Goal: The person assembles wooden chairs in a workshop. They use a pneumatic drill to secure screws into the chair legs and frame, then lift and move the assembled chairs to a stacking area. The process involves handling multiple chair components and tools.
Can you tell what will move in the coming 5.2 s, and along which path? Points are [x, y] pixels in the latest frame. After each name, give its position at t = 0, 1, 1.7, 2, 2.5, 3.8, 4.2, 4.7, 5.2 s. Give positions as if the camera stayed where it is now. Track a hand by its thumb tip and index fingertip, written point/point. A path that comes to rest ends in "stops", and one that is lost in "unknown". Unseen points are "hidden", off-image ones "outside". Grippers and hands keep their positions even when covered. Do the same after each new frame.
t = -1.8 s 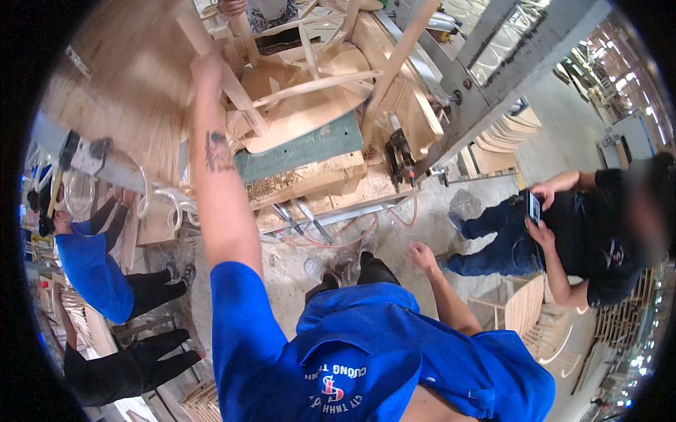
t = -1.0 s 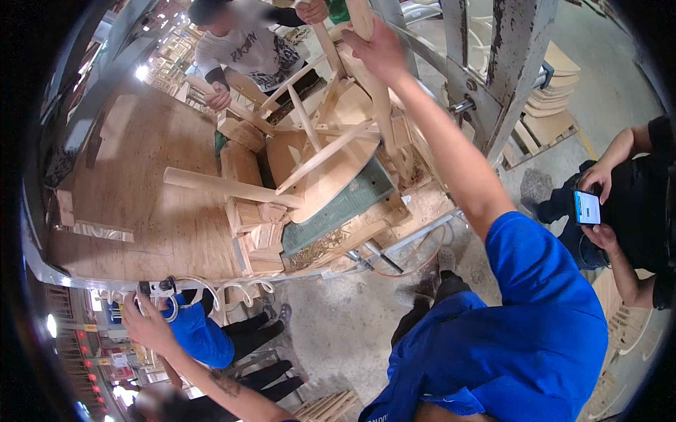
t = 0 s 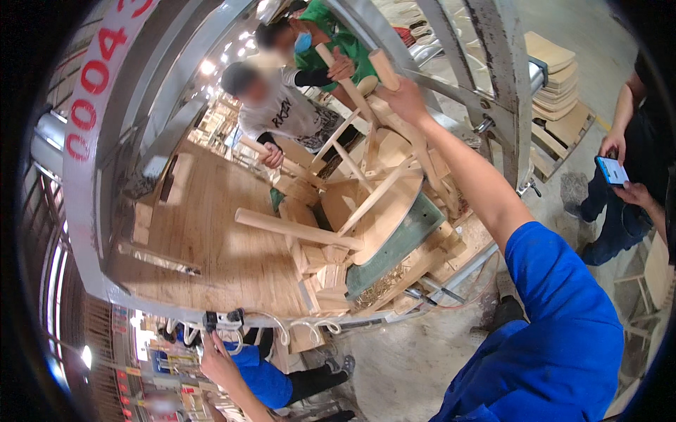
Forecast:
left hand: [213, 333]/[207, 335] [212, 334]/[210, 340] [215, 334]/[206, 335] [214, 335]/[209, 337] [214, 334]/[210, 338] [212, 333]/[203, 338] [258, 221]/[261, 219] [264, 210]/[272, 215] [266, 200]/[269, 202]
right hand: [376, 86]/[380, 80] [375, 81]/[384, 75] [379, 81]/[391, 69] [379, 81]/[391, 71] [381, 83]/[392, 75] [379, 81]/[392, 69] [378, 87]/[391, 82] [380, 79]/[392, 80] unknown

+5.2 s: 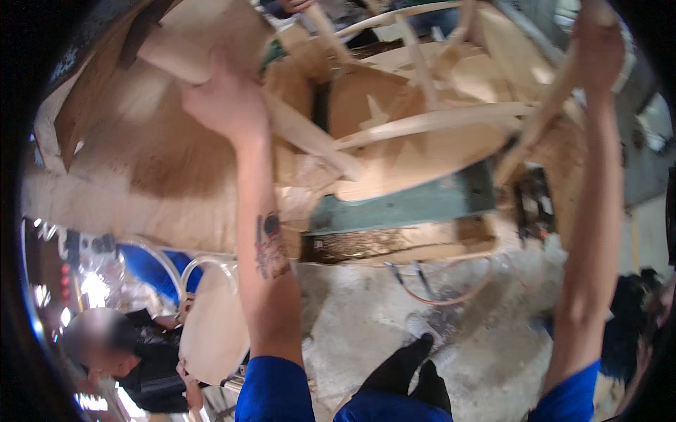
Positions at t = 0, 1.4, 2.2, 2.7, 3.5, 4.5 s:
metal-handled mallet: [425, 282] [407, 287] [385, 390] [373, 383] outside [309, 318]
left hand: [210, 56]/[216, 63] [410, 276]/[407, 283] [399, 398]/[398, 408] [390, 388]/[391, 387] outside/[254, 416] [283, 317]/[356, 242]

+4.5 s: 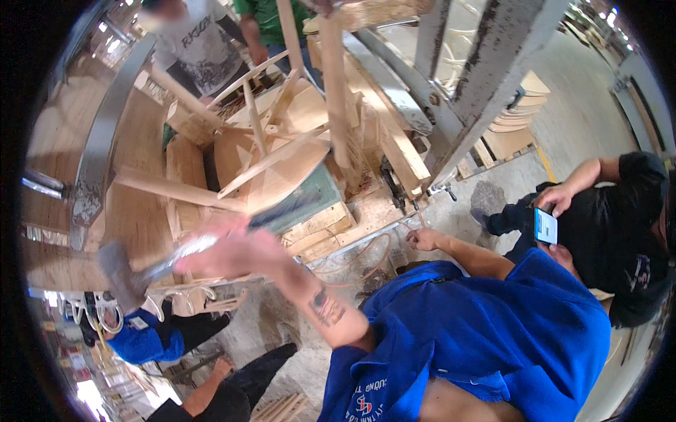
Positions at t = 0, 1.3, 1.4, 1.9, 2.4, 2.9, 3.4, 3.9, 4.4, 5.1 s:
metal-handled mallet: [188, 251] [316, 314] [320, 297] hidden hidden hidden [338, 301] [335, 262] [335, 262] hidden
pneumatic drill with orange hose: hidden hidden hidden hidden hidden hidden hidden [352, 323] [373, 340] [344, 345]
left hand: [183, 255]/[204, 225] [323, 317]/[322, 322] [325, 299]/[324, 303] [330, 268]/[325, 268] [324, 272]/[317, 270] [322, 276]/[315, 271] [330, 315]/[324, 301] [350, 335]/[337, 329] [368, 351]/[359, 331] [333, 354]/[343, 318]
right hand: [409, 249]/[404, 242] [433, 263]/[434, 262] [441, 251]/[442, 247] [451, 218]/[460, 201] [447, 212]/[454, 202] [450, 212]/[452, 205] [436, 215]/[441, 205] [390, 301]/[391, 302] [402, 325]/[391, 324] [373, 339]/[366, 314]

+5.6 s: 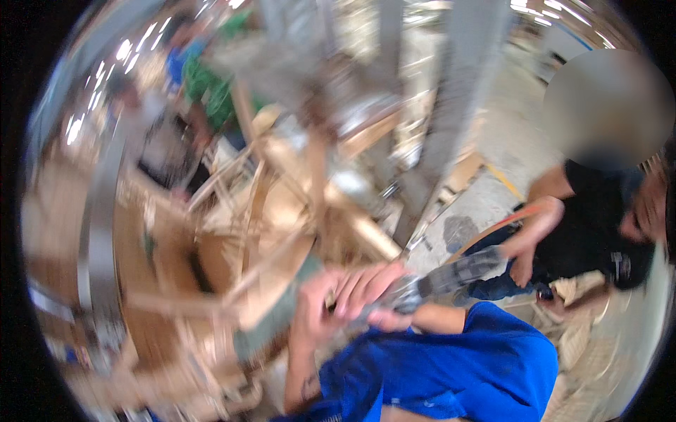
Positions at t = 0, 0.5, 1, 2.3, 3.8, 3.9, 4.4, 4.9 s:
pneumatic drill with orange hose: [389, 299] [369, 298] [268, 272] [282, 259] [262, 203] [262, 202] [244, 184] [212, 160]
left hand: [344, 306]/[335, 278] [286, 318]/[281, 316] [291, 314]/[293, 308] [245, 261]/[250, 255] [288, 274]/[294, 273] [288, 273]/[294, 273] [293, 274]/[300, 273] [242, 231]/[245, 230]
right hand: [375, 320]/[371, 308] [399, 377]/[436, 368] [285, 333]/[294, 327] [308, 281]/[326, 263] [248, 202]/[247, 192] [247, 202]/[246, 191] [225, 196]/[225, 185] [202, 174]/[204, 165]

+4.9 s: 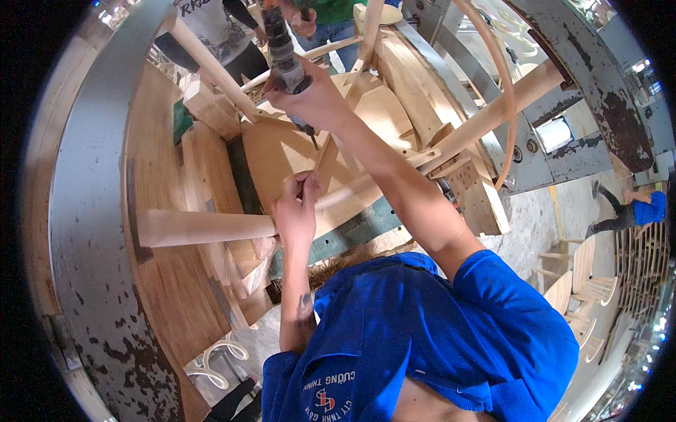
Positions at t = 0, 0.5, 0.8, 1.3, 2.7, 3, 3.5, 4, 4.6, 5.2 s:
pneumatic drill with orange hose: [289, 76] [283, 100] [287, 93] [297, 94] [500, 292] [490, 281] [502, 271] [510, 267] [489, 302] [491, 292]
left hand: [310, 177]/[311, 174] [315, 170]/[314, 168] [317, 170]/[314, 165] [312, 168]/[313, 164] [312, 144]/[307, 146] [318, 143]/[306, 148] [327, 143]/[312, 146] [310, 133]/[302, 141] [342, 273]/[336, 276] [345, 275]/[336, 266]
right hand: [270, 94]/[273, 81] [266, 115]/[266, 90] [269, 106]/[274, 75] [278, 113]/[280, 94] [480, 293]/[500, 293] [490, 273]/[508, 263] [516, 259]/[525, 250] [525, 252]/[521, 250] [490, 280]/[488, 287] [486, 275]/[484, 279]

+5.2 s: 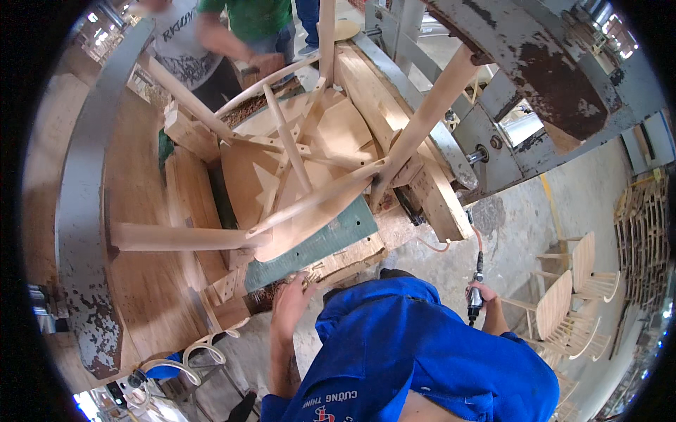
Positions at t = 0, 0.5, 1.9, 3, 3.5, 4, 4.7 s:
pneumatic drill with orange hose: [475, 299] [470, 306] [442, 311] [449, 333] [469, 336] [450, 333] [444, 337]
left hand: [314, 286]/[307, 277] [325, 309]/[325, 312] [337, 295]/[337, 294] [318, 308]/[318, 309] [322, 318]/[323, 324] stops
right hand: [469, 281]/[468, 286] [464, 291]/[464, 296] [432, 300]/[433, 303] [438, 327]/[461, 313] [466, 321]/[469, 316] [437, 328]/[447, 320] [433, 332]/[440, 329]

